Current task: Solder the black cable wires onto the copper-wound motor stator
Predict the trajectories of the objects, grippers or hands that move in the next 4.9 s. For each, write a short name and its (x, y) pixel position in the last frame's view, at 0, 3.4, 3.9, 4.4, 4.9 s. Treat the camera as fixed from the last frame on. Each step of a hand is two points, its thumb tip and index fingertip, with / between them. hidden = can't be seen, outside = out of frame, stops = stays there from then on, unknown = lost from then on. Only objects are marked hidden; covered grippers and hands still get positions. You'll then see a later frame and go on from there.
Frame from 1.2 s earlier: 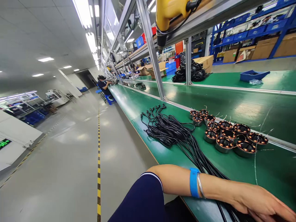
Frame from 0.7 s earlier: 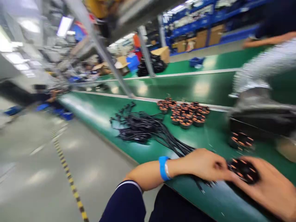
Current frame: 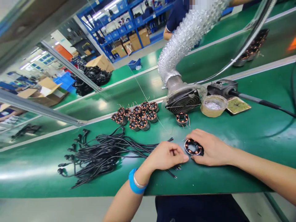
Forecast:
copper-wound motor stator: (194, 147) (195, 154) (197, 155) (192, 148) (188, 154)
soldering iron: (253, 99) (237, 150) (221, 148) (209, 149) (197, 139)
black power cable: (116, 147) (114, 150) (109, 155) (111, 149) (112, 149)
thin silver solder wire: (147, 101) (141, 105) (165, 116) (156, 109) (164, 118)
left hand: (195, 158)/(185, 159) (165, 151)/(163, 155) (190, 153)/(190, 163) (185, 143)/(183, 146) (187, 150)/(185, 155)
right hand: (194, 154)/(187, 143) (215, 162)/(218, 153) (194, 154)/(203, 152) (186, 151)/(192, 152) (187, 144)/(182, 147)

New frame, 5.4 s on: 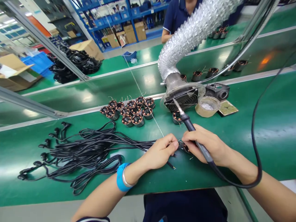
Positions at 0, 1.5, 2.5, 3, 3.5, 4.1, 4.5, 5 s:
copper-wound motor stator: (185, 147) (190, 145) stops
soldering iron: (194, 134) (224, 145) (222, 152) (220, 144) (199, 149) (201, 147) (201, 148) (211, 152)
black power cable: (105, 144) (107, 143) (110, 142) (110, 141) (110, 141) (111, 142) stops
right hand: (188, 141)/(184, 142) (208, 140)/(208, 139) (209, 148)/(207, 147) (204, 144)/(209, 135) (185, 142)/(180, 143) (188, 145)/(184, 141) (187, 144)/(180, 138) (198, 144)/(190, 138)

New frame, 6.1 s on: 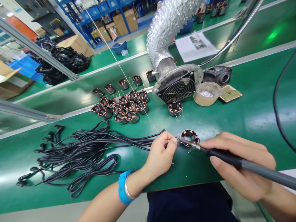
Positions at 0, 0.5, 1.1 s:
soldering iron: (232, 160) (238, 154) (245, 120)
black power cable: (101, 141) (99, 142) (88, 145)
right hand: (213, 152)/(203, 148) (220, 148)/(213, 140) (226, 109)/(225, 98)

